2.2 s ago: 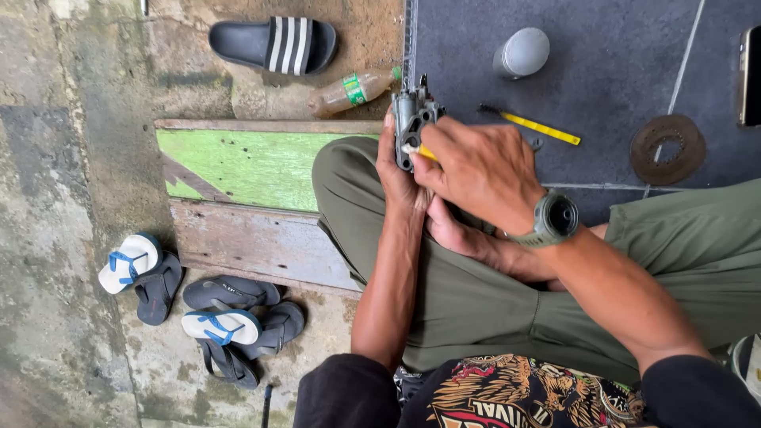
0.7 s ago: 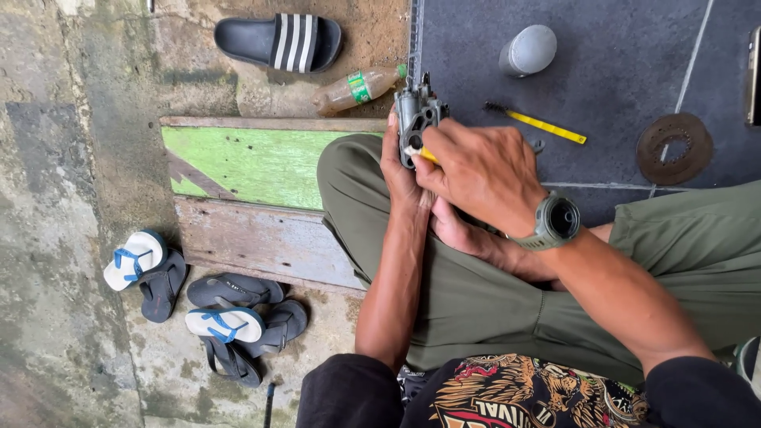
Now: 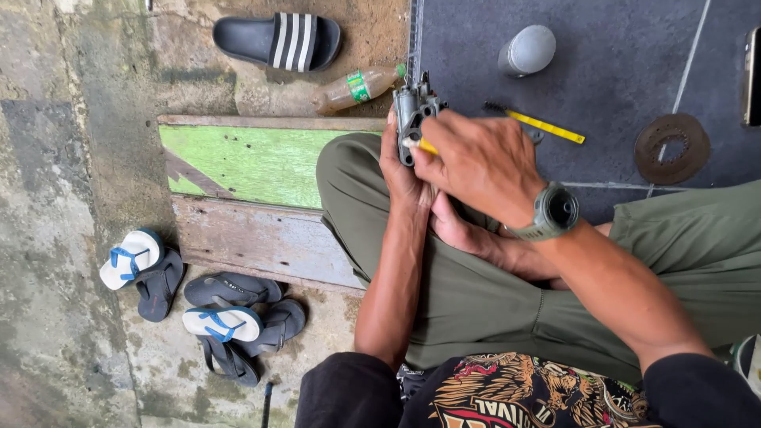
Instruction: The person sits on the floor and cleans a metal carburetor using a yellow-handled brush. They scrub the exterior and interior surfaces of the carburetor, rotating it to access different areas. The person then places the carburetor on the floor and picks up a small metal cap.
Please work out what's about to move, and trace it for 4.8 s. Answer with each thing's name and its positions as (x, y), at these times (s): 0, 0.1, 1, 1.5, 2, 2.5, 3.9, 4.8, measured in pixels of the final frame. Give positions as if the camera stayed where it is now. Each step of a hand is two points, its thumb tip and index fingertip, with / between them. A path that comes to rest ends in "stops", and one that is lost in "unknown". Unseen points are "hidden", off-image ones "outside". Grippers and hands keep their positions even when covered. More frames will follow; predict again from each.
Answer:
grey metal carburetor: (415, 117) (414, 115) (413, 118) (413, 118) (411, 117) (410, 121) (409, 122) (531, 160)
yellow and grey cutter knife: (427, 146) (426, 147) (426, 147) (425, 149) (426, 148) (423, 153) (527, 111) (651, 178)
left hand: (399, 121)/(404, 107) (397, 120)/(403, 105) (398, 121)/(404, 106) (396, 123)/(404, 107) (393, 118)/(405, 103) (392, 123)/(400, 106) (376, 119)/(416, 93) (501, 146)/(546, 145)
right hand: (418, 150)/(434, 152) (418, 152)/(436, 153) (414, 154)/(431, 150) (412, 156)/(433, 152) (414, 153)/(434, 150) (409, 161)/(432, 158) (501, 108)/(509, 103) (627, 175)/(639, 155)

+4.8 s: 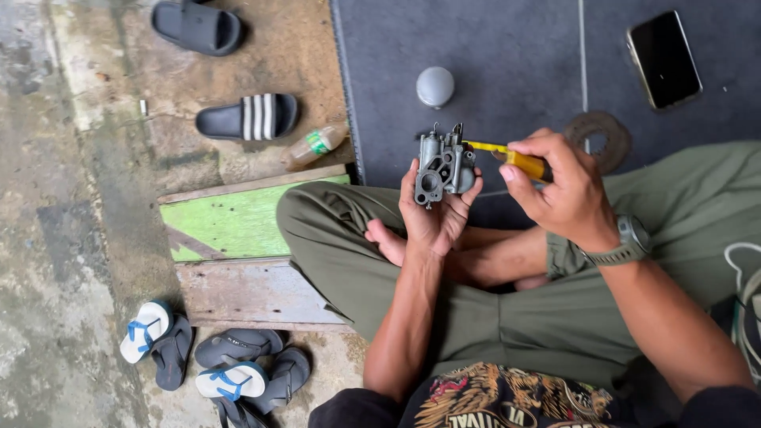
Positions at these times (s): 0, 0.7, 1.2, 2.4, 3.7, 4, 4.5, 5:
grey metal carburetor: (444, 166) (449, 159) (447, 162) (446, 162) (444, 161) (447, 162) (460, 159) (471, 164)
yellow and grey cutter knife: (527, 164) (491, 182) (486, 184) (484, 184) (483, 184) (493, 176) (512, 171) (516, 162)
left hand: (414, 160)/(453, 151) (423, 152)/(455, 142) (420, 154)/(451, 141) (424, 158)/(431, 139) (422, 157)/(429, 139) (421, 160)/(426, 141) (432, 161)/(448, 140) (446, 150)/(472, 139)
right hand: (506, 165)/(513, 146) (468, 182)/(479, 172) (472, 183)/(481, 176) (470, 181)/(481, 177) (470, 182)/(481, 176) (475, 174)/(484, 166) (495, 168)/(498, 156) (496, 161)/(506, 156)

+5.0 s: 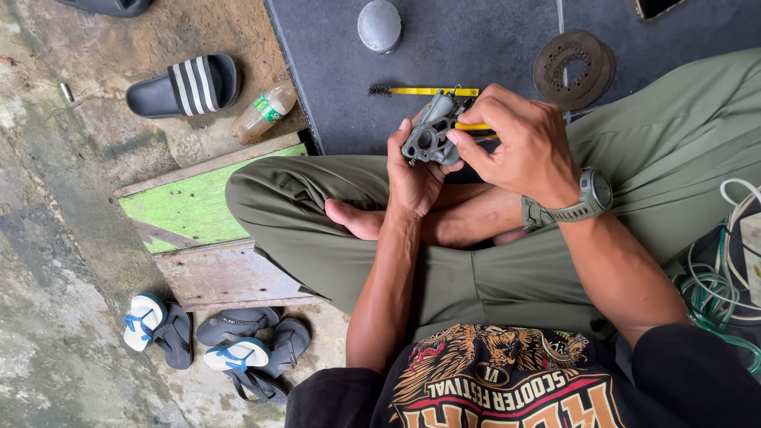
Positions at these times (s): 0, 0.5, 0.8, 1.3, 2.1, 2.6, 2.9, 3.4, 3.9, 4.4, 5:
grey metal carburetor: (434, 131) (434, 130) (434, 129) (433, 129) (430, 127) (423, 130) (422, 128) stops
yellow and grey cutter knife: (476, 128) (465, 131) (462, 131) (459, 131) (455, 133) (480, 138) (467, 140) (459, 140) (459, 139) (461, 138) (474, 137)
left hand: (405, 119)/(433, 101) (402, 113)/(444, 108) (403, 111)/(442, 104) (401, 113)/(439, 107) (401, 115)/(434, 106) (383, 120)/(431, 108) (392, 123)/(417, 100) (394, 128)/(407, 101) (395, 127)/(403, 99) stops
right hand: (453, 130)/(464, 122) (452, 129)/(467, 133) (450, 133)/(463, 134) (448, 133)/(459, 135) (443, 137)/(455, 141) (455, 128)/(465, 131) (447, 133)/(462, 137) (446, 135)/(459, 144) (444, 136)/(459, 143) (444, 133)/(459, 139) (450, 126)/(465, 131)

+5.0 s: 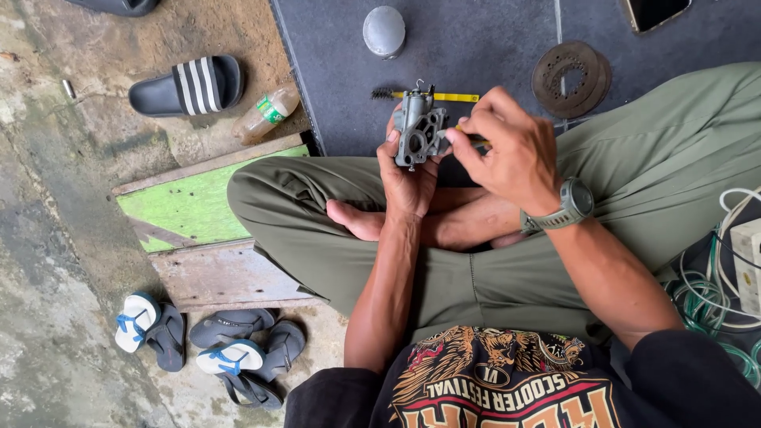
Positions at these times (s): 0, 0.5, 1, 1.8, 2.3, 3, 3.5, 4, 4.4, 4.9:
grey metal carburetor: (420, 128) (422, 145) (420, 143) (419, 176) (433, 121) (432, 107) (465, 115) (436, 111) (438, 113) (441, 113)
yellow and grey cutter knife: (476, 140) (532, 74) (483, 61) (488, 69) stops
yellow-handled wire brush: (428, 95) (428, 95) (428, 95) (454, 125) (516, 65) (505, 55) (546, 66) (521, 53) (524, 60) (527, 56)
left hand: (395, 130)/(403, 103) (390, 146)/(431, 122) (386, 138)/(415, 104) (397, 186)/(399, 125) (458, 142)/(390, 74) (450, 128)/(414, 77) (480, 138)/(454, 82) (454, 129)/(416, 80) (458, 133)/(420, 81) (462, 129)/(424, 81)
right hand: (452, 129)/(467, 134) (522, 71)/(526, 53) (491, 77)/(485, 75) (465, 133)/(461, 115) (480, 87)/(462, 99) (463, 83)/(469, 94) (498, 86)/(502, 101) (474, 95)/(471, 95) (478, 90)/(468, 90) (478, 84)/(483, 95)

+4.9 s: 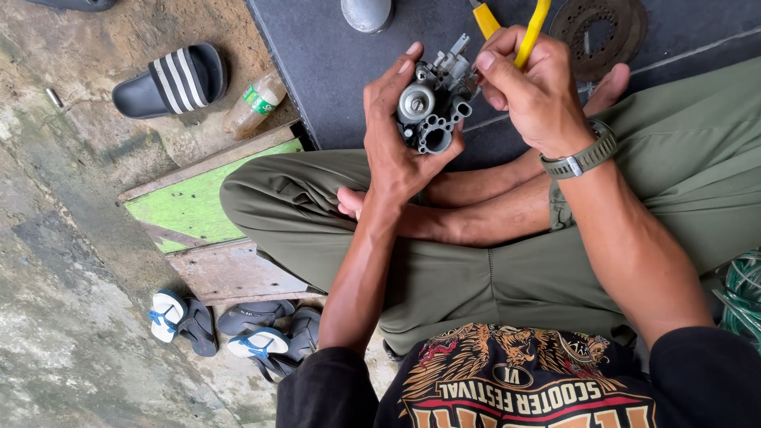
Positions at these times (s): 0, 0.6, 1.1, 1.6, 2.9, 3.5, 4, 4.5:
grey metal carburetor: (435, 102) (442, 105) (430, 119) (433, 108) (444, 110) (431, 118) (431, 114) (427, 103)
yellow-handled wire brush: (536, 21) (551, 20) (591, 3) (528, 26) (563, 8) (580, 8) (531, 53) (459, 131)
left hand: (462, 117)/(411, 67) (470, 121)/(417, 68) (455, 137)/(403, 87) (456, 127)/(408, 76) (468, 127)/(419, 78) (457, 135)/(403, 88) (457, 130)/(406, 83) (457, 125)/(385, 71)
right hand: (479, 56)/(485, 70) (496, 44)/(498, 60) (540, 15)/(532, 31) (472, 75)/(480, 91) (497, 46)/(497, 63) (525, 34)/(517, 26) (532, 70)/(523, 42) (467, 117)/(473, 108)

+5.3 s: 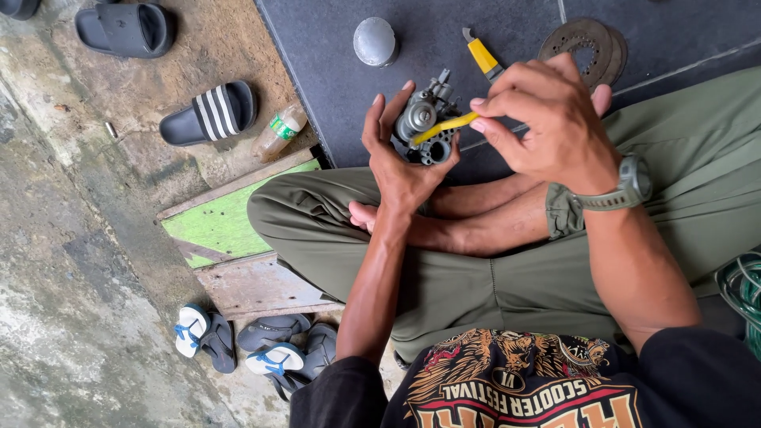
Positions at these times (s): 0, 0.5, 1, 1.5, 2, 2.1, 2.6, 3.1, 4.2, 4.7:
grey metal carburetor: (428, 120) (428, 125) (428, 128) (428, 126) (441, 132) (436, 130) (441, 133) (430, 132) (435, 142) (442, 134)
yellow-handled wire brush: (458, 122) (538, 59) (514, 75) (474, 104) (477, 105) (490, 111) (484, 107) (488, 112) (509, 121) (485, 115)
left hand: (459, 137)/(382, 100) (456, 138)/(407, 97) (448, 142)/(411, 108) (443, 138)/(418, 105) (452, 140)/(445, 115) (447, 136)/(435, 111) (455, 144)/(446, 117) (445, 137)/(432, 114) (452, 158)/(431, 140) (456, 141)/(440, 121)
right hand: (473, 120)/(480, 114) (547, 60)/(561, 53) (523, 79)/(526, 69) (488, 116)/(496, 111) (494, 113)/(498, 116) (510, 119)/(518, 121) (502, 117)/(511, 128) (508, 128)/(522, 135) (520, 129)/(523, 117) (499, 122)/(500, 115)

